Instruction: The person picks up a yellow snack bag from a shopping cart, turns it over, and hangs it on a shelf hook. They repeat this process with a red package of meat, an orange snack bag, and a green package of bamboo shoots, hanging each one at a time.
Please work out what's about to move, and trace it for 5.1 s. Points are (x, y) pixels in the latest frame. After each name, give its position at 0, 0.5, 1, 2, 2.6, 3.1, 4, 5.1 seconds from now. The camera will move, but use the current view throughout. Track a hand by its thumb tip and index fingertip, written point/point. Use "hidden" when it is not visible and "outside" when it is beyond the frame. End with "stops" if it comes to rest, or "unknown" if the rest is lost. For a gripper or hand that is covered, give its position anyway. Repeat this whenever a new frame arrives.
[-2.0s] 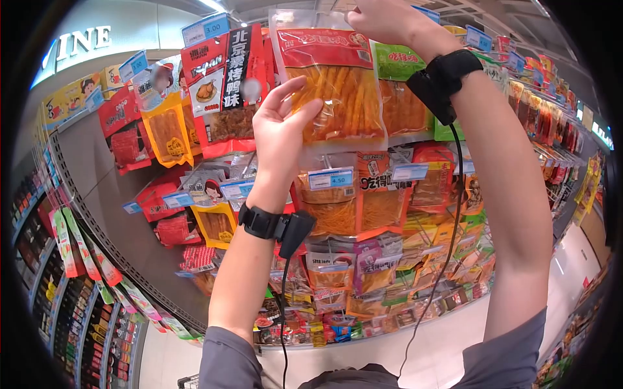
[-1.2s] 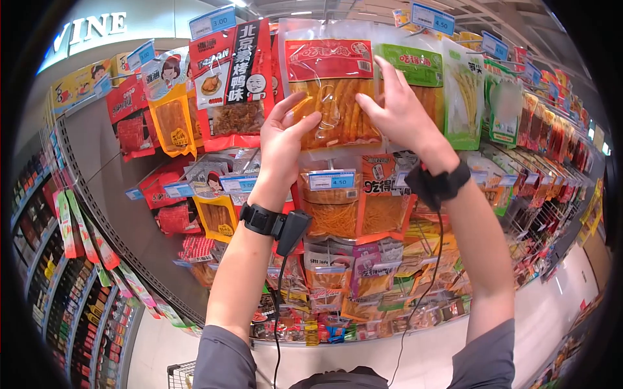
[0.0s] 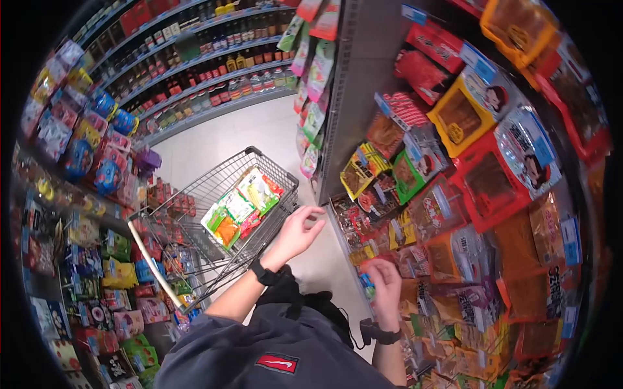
orange snack bag with green label: (221, 227) (221, 227) (221, 227) (221, 227) (221, 227) (221, 227) (243, 271) (397, 367)
wire shopping cart: (214, 229) (193, 226) (201, 240) (231, 300) (218, 306) (312, 312) stops
left hand: (324, 223)/(323, 211) (244, 271)/(233, 254) (244, 284)/(237, 268) (272, 326)/(267, 319) (267, 334)/(259, 324) (242, 284)/(242, 288) (234, 282)/(232, 285) outside
right hand: (372, 269)/(372, 264) (255, 274)/(256, 267) (269, 274)/(269, 262) (290, 327)/(288, 321) (257, 313)/(257, 310) (256, 279)/(260, 276) (253, 282)/(251, 281) outside

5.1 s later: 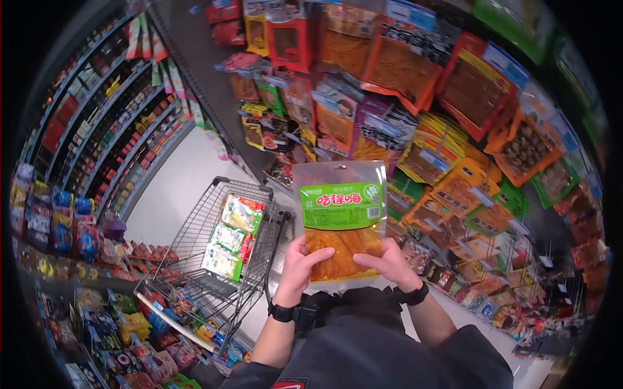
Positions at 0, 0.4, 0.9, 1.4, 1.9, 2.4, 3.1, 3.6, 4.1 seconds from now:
orange snack bag with green label: (341, 222) (434, 220) (436, 195) (415, 183) (368, 148) (376, 165) (384, 158) (399, 155) (380, 143)
left hand: (332, 251)/(330, 232) (412, 242)/(411, 223) (394, 221)/(392, 199) (373, 218)/(380, 191) (363, 207)/(368, 190) (357, 197)/(364, 188) (360, 187)/(363, 176) (367, 220)/(370, 184) (369, 205)/(366, 175)
right hand: (358, 259)/(353, 250) (438, 251)/(433, 235) (426, 234)/(427, 218) (417, 228)/(415, 209) (372, 227)/(377, 206) (382, 225)/(386, 210) (385, 221)/(384, 214) (391, 215)/(395, 202) (361, 223)/(372, 200)

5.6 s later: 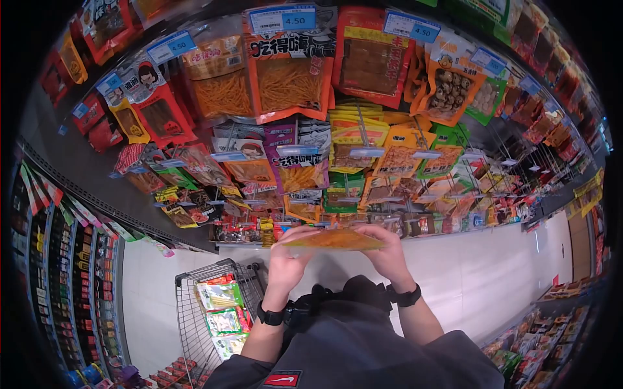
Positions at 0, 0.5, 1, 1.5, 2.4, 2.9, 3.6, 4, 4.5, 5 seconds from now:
orange snack bag with green label: (331, 239) (343, 234) (341, 219) outside outside outside (308, 37) outside outside outside
left hand: (315, 246)/(315, 235) (317, 250)/(317, 238) (316, 239)/(311, 217) (285, 232)/(315, 231) (309, 257)/(310, 248) (324, 246)/(309, 234) (281, 94)/(245, 94) outside outside unknown
right hand: (356, 245)/(356, 232) (357, 247)/(358, 234) (369, 237)/(375, 205) (399, 220)/(366, 223) (363, 252)/(368, 217) (357, 245)/(354, 215) unknown

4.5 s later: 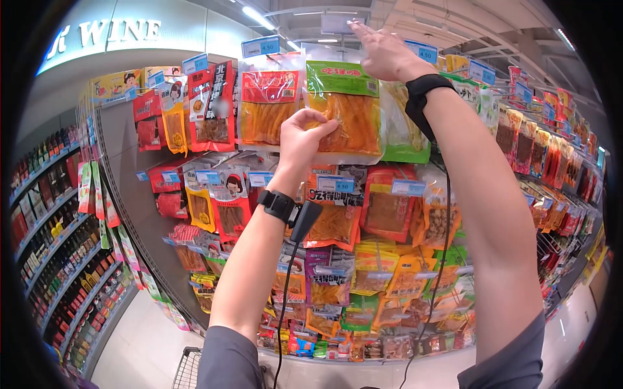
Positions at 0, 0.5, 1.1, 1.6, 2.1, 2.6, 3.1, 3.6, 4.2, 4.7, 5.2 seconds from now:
orange snack bag with green label: (343, 103) (345, 106) (342, 106) (344, 109) (340, 123) stops
blue flip-up price tag: (342, 23) (341, 25) (343, 44) (343, 44) hidden hidden hidden hidden hidden hidden hidden
left hand: (333, 122)/(325, 122) (332, 117)/(324, 118) (335, 129)/(327, 129) (337, 128)/(329, 129) (331, 142)/(322, 132) (311, 338)/(306, 336) outside outside (211, 388)/outside (225, 380)/(226, 385) (217, 381)/(224, 381)
right hand: (370, 57)/(353, 23) (364, 60)/(350, 23) (369, 110)/(382, 89) (370, 125)/(380, 106) (383, 163)/(389, 130) (352, 337)/(344, 340) outside outside (212, 381)/(215, 383) (225, 372)/(226, 369) (223, 379)/(224, 378)

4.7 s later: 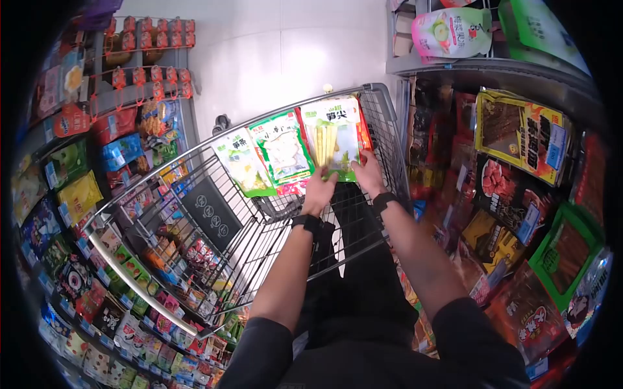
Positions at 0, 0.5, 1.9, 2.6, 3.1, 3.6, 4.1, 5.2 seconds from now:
green and white bamboo shoot package: (332, 138) (323, 140) outside outside outside outside outside outside
left hand: (336, 175)/(326, 168) (325, 161)/(332, 164) outside outside outside outside outside outside
right hand: (353, 163)/(360, 153) (337, 172)/(339, 170) outside outside outside outside outside outside

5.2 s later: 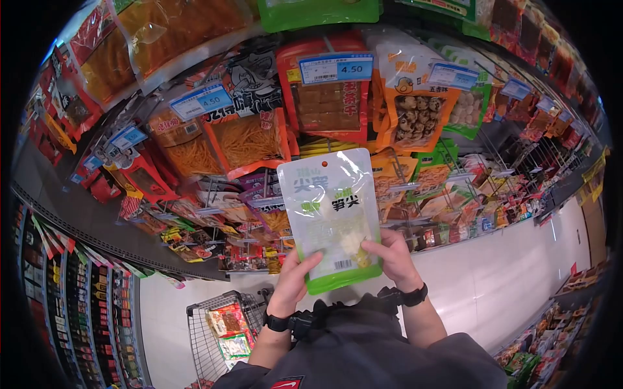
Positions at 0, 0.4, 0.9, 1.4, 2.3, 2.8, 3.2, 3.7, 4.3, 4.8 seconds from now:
green and white bamboo shoot package: (330, 220) (342, 213) (323, 219) (321, 223) (342, 261) (342, 278) (337, 237) (346, 248) (337, 233) (341, 258)
left hand: (319, 255)/(322, 238) (337, 262)/(328, 243) (344, 275)/(328, 240) (311, 260)/(306, 235) (319, 263)/(316, 248) (321, 269)/(316, 251) (320, 258)/(306, 231) (282, 250)/(317, 242) (267, 249)/(306, 244) (310, 273)/(310, 261)
right hand: (365, 245)/(357, 236) (364, 246)/(360, 233) (348, 260)/(344, 243) (365, 244)/(374, 218) (366, 250)/(364, 241) (366, 253)/(362, 245) (374, 244)/(371, 229) (394, 245)/(377, 235) (398, 243)/(379, 229) (376, 261)/(376, 249)

